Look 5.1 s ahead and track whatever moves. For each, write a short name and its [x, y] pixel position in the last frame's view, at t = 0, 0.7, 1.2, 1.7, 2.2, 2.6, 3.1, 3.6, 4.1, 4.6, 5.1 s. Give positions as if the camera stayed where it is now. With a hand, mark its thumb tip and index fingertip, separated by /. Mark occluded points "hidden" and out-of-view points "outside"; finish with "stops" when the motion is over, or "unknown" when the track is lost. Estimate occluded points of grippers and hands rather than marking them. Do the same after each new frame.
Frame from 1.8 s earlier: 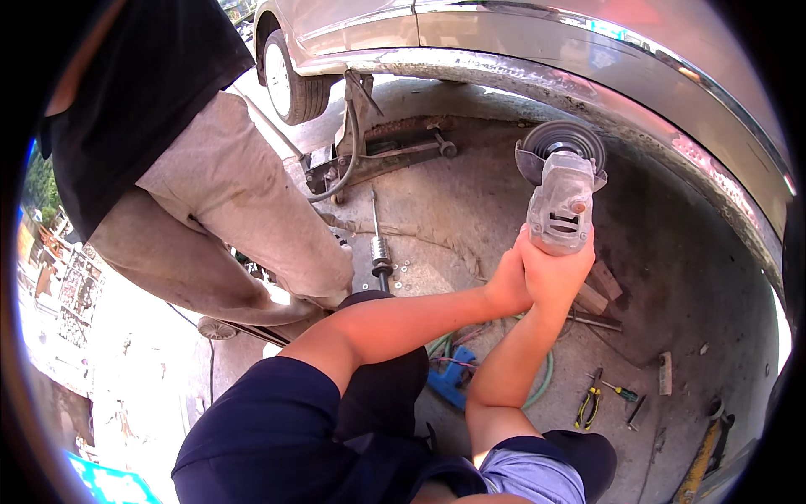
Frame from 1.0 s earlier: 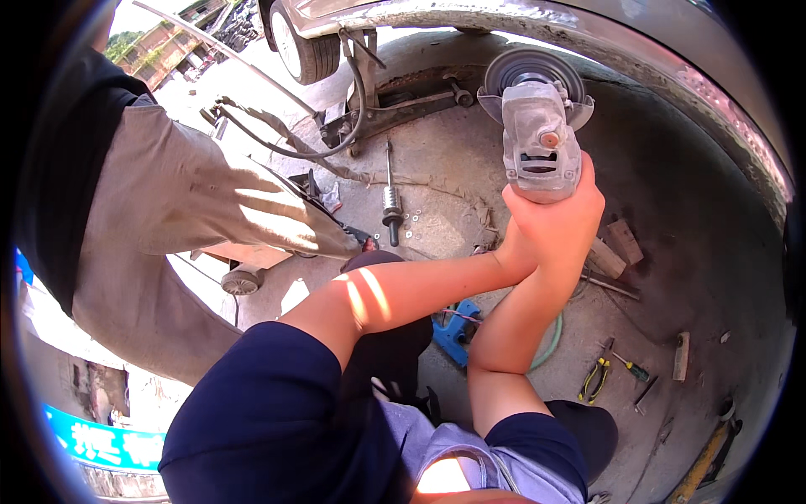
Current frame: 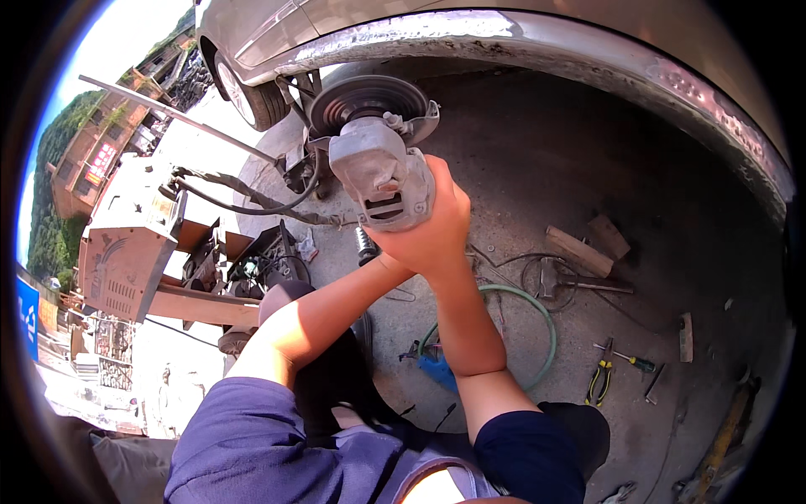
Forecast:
orange and gray angle grinder: [380, 170] [541, 162] [528, 117] [500, 103] [491, 108] [472, 93] [506, 112] [535, 114] [486, 106] [506, 109] [486, 98]
left hand: [457, 211]/[449, 184] [507, 211]/[502, 163] [506, 176]/[494, 137] [486, 185]/[475, 134] [486, 194]/[473, 151] [483, 184]/[471, 134] [489, 183]/[473, 149] [497, 171]/[484, 138] [490, 183]/[471, 149] [483, 165]/[469, 127] [466, 163]/[450, 132]
right hand: [365, 216]/[407, 159] [479, 165]/[503, 144] [486, 137]/[505, 113] [448, 126]/[482, 108] [451, 128]/[473, 111] [436, 121]/[466, 103] [460, 131]/[474, 109] [483, 125]/[500, 100] [452, 128]/[473, 104] [455, 126]/[475, 101] [435, 117]/[462, 97]

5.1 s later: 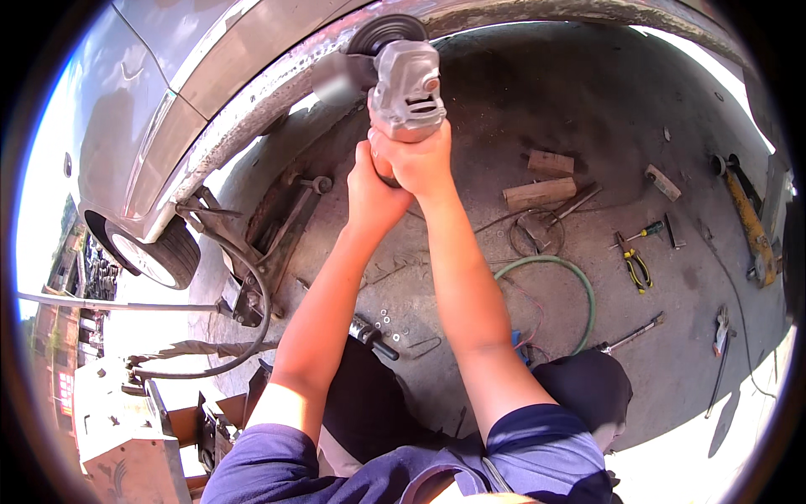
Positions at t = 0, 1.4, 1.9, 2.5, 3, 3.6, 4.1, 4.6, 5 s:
orange and gray angle grinder: [404, 93] [358, 149] [504, 81] [407, 116] [357, 134] [328, 143] [329, 138] [355, 125] [348, 133]
left hand: [413, 170]/[381, 149] [337, 220]/[314, 188] [440, 149]/[434, 103] [358, 196]/[340, 151] [320, 216]/[300, 174] [288, 221]/[270, 186] [282, 218]/[268, 181] [305, 206]/[289, 163] [309, 215]/[291, 179]
right hand: [370, 132]/[384, 100] [350, 163]/[334, 141] [519, 87]/[490, 64] [423, 120]/[390, 97] [370, 138]/[345, 120] [344, 145]/[315, 132] [343, 145]/[317, 127] [355, 133]/[329, 121] [355, 141]/[330, 126]

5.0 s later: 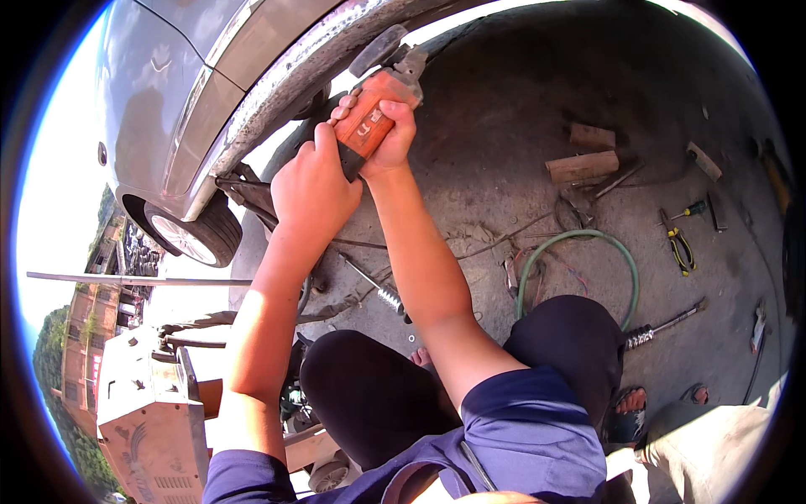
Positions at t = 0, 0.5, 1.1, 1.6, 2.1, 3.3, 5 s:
orange and gray angle grinder: [383, 96] [339, 135] [379, 109] [387, 108] [381, 107] [407, 90] [385, 101]
left hand: [346, 176]/[328, 141] [326, 205]/[303, 172] [398, 161]/[372, 146] [409, 155]/[385, 136] [414, 149]/[392, 125] [437, 138]/[419, 110] [423, 147]/[396, 128]
right hand: [390, 102]/[365, 89] [338, 142]/[319, 134] [356, 143]/[360, 118] [364, 141]/[378, 113] [361, 139]/[375, 107] [383, 129]/[399, 99] [374, 135]/[383, 102]

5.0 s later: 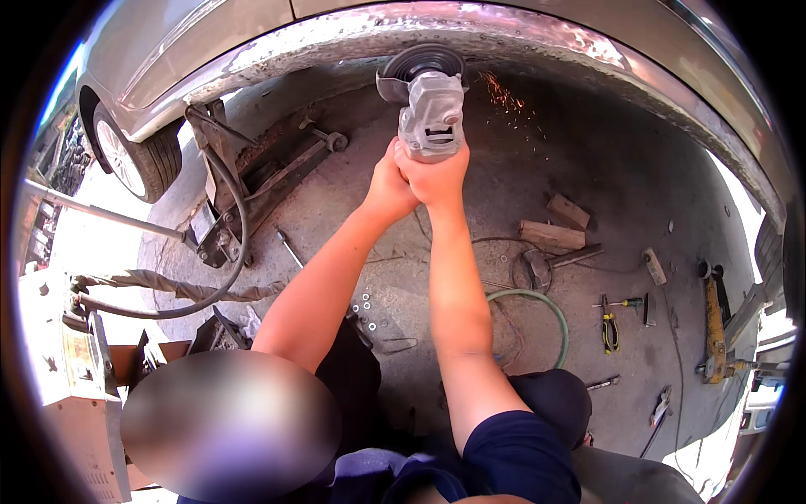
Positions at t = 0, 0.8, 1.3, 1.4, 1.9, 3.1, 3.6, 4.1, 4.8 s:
orange and gray angle grinder: [432, 113] [480, 119] [517, 145] [512, 132] [503, 125] [442, 116] [508, 130] [489, 122] [465, 124]
left hand: [445, 178]/[425, 144] [484, 209]/[465, 164] [502, 222]/[481, 183] [499, 213]/[482, 167] [510, 213]/[484, 169] [478, 190]/[458, 155] [458, 177]/[439, 144] [452, 174]/[429, 145] [442, 187]/[418, 157]
right hand: [406, 146]/[432, 115] [439, 151]/[472, 127] [480, 169]/[495, 143] [462, 160]/[488, 132] [463, 158]/[492, 132] [431, 153]/[460, 119] [465, 147]/[478, 120] [450, 146]/[464, 117] [418, 150]/[429, 126]

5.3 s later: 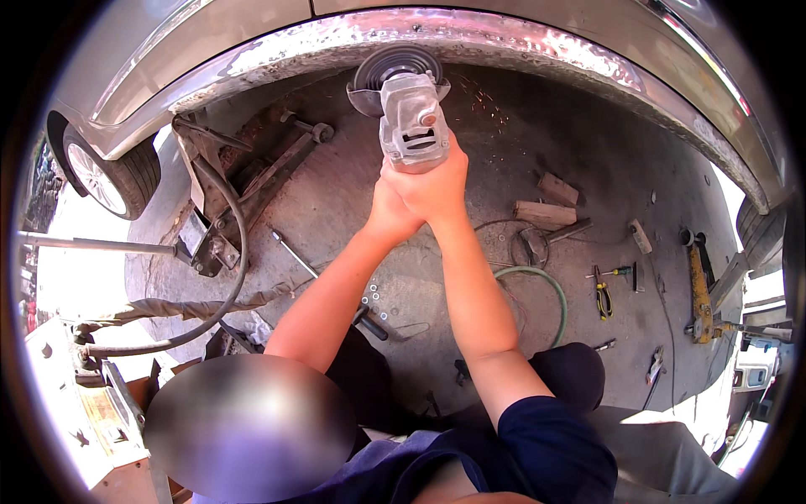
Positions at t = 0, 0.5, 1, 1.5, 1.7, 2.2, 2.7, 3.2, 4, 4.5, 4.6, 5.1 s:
orange and gray angle grinder: [411, 120] [430, 121] [463, 110] [504, 117] [455, 127] [511, 118] [455, 135] [432, 121] [371, 102] [405, 98] [355, 97] [337, 99]
left hand: [451, 195]/[426, 159] [460, 196]/[442, 155] [467, 192]/[443, 138] [502, 209]/[483, 154] [491, 217]/[471, 167] [510, 204]/[499, 161] [479, 219]/[460, 175] [469, 215]/[448, 164] [422, 199]/[403, 152] [399, 197]/[383, 148] [391, 193]/[376, 146] [367, 193]/[352, 153]
right hand: [400, 158]/[426, 125] [397, 157]/[431, 123] [404, 149]/[443, 117] [459, 153]/[489, 127] [442, 165]/[471, 139] [458, 154]/[490, 129] [434, 173]/[458, 144] [409, 159]/[440, 134] [346, 147]/[388, 121] [335, 141]/[372, 119] [319, 144]/[358, 119] [293, 148]/[333, 122]

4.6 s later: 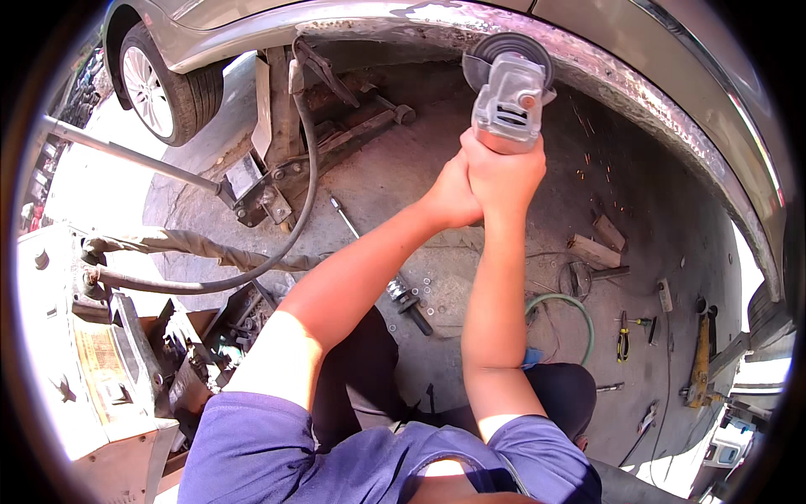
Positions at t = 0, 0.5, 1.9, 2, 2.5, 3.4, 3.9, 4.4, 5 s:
orange and gray angle grinder: [509, 98] [489, 93] [408, 87] [413, 77] [400, 97] [457, 115] [433, 107] [434, 101] [443, 102]
left hand: [513, 197]/[504, 149] [484, 190]/[476, 147] [446, 168]/[437, 133] [445, 166]/[437, 134] [444, 172]/[435, 138] [464, 189]/[464, 157] [461, 177]/[455, 142] [458, 170]/[449, 132] [462, 167]/[450, 135]
right hand: [469, 128]/[505, 120] [446, 122]/[481, 113] [383, 118]/[420, 102] [382, 116]/[422, 101] [381, 130]/[417, 115] [419, 140]/[455, 120] [412, 134]/[445, 113] [409, 128]/[438, 109] [419, 129]/[449, 108]

